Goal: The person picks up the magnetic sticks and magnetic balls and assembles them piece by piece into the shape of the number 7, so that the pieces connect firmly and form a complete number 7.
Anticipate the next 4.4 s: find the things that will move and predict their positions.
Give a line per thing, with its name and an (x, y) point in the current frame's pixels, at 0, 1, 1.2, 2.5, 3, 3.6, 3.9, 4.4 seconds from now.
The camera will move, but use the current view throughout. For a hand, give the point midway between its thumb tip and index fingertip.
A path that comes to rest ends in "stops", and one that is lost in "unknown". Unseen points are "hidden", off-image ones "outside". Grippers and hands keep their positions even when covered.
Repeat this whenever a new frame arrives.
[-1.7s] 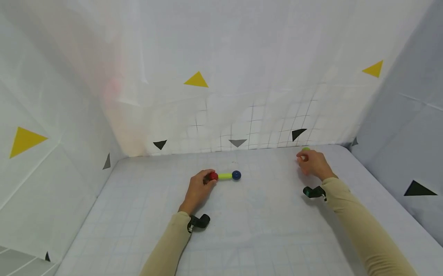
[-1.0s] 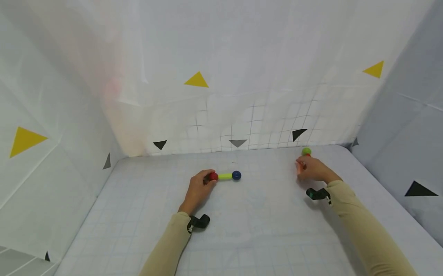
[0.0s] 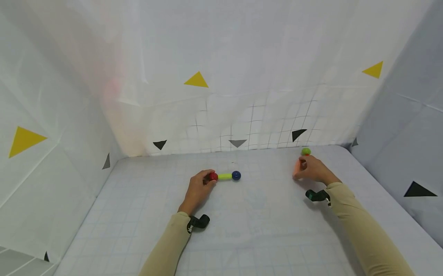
long orange magnetic stick: (297, 168) (291, 167) (288, 167) (269, 169) (261, 173) (249, 175) (245, 175) (238, 182)
right hand: (301, 168) (294, 166) (292, 166) (273, 169) (263, 173) (252, 174) (246, 175) (240, 182)

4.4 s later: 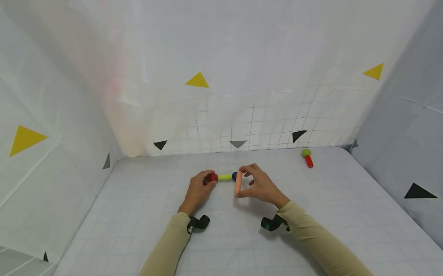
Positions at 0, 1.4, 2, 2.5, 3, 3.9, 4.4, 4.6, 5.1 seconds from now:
long orange magnetic stick: (238, 183) (235, 190) stops
left hand: (220, 177) (220, 177) (220, 177) (220, 177) (220, 177) (217, 173) (233, 185) (237, 187) (238, 188)
right hand: (241, 183) (238, 190) (238, 190) (238, 190) (236, 191) (236, 191) (236, 190) (237, 190) (239, 187)

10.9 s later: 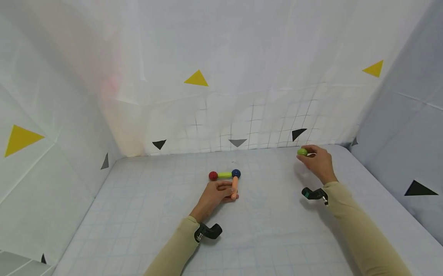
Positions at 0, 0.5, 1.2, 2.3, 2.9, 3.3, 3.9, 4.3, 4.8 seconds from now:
green magnetic ball: (302, 153) (295, 156) (286, 159) (269, 168) (258, 177) (254, 181) (247, 189) (243, 194) (239, 199)
right hand: (305, 152) (297, 155) (288, 160) (272, 169) (260, 177) (255, 183) (250, 191) (246, 195) (242, 200)

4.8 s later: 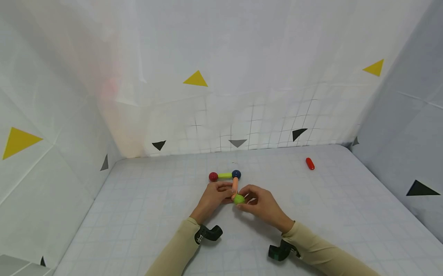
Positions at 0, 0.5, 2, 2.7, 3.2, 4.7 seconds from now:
left hand: (239, 187) (239, 188) (240, 187) (239, 188) (237, 196) (236, 200)

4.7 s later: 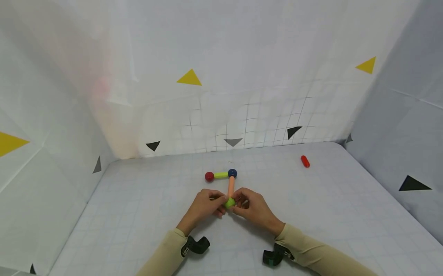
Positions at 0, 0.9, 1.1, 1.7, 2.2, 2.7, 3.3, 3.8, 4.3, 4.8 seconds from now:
green magnetic ball: (229, 203) (230, 210) (236, 211) (253, 204) (253, 203) (255, 209) stops
short red magnetic stick: (305, 161) (305, 161) (305, 161) (305, 161) (305, 161) (305, 161) (305, 160) (305, 162) (298, 163) (288, 163)
left hand: (233, 199) (234, 200) (234, 200) (235, 196) (237, 192) stops
right hand: (236, 204) (236, 210) (241, 211) (258, 204) (259, 202) (286, 172) (307, 160) (308, 162) (301, 164) (292, 164)

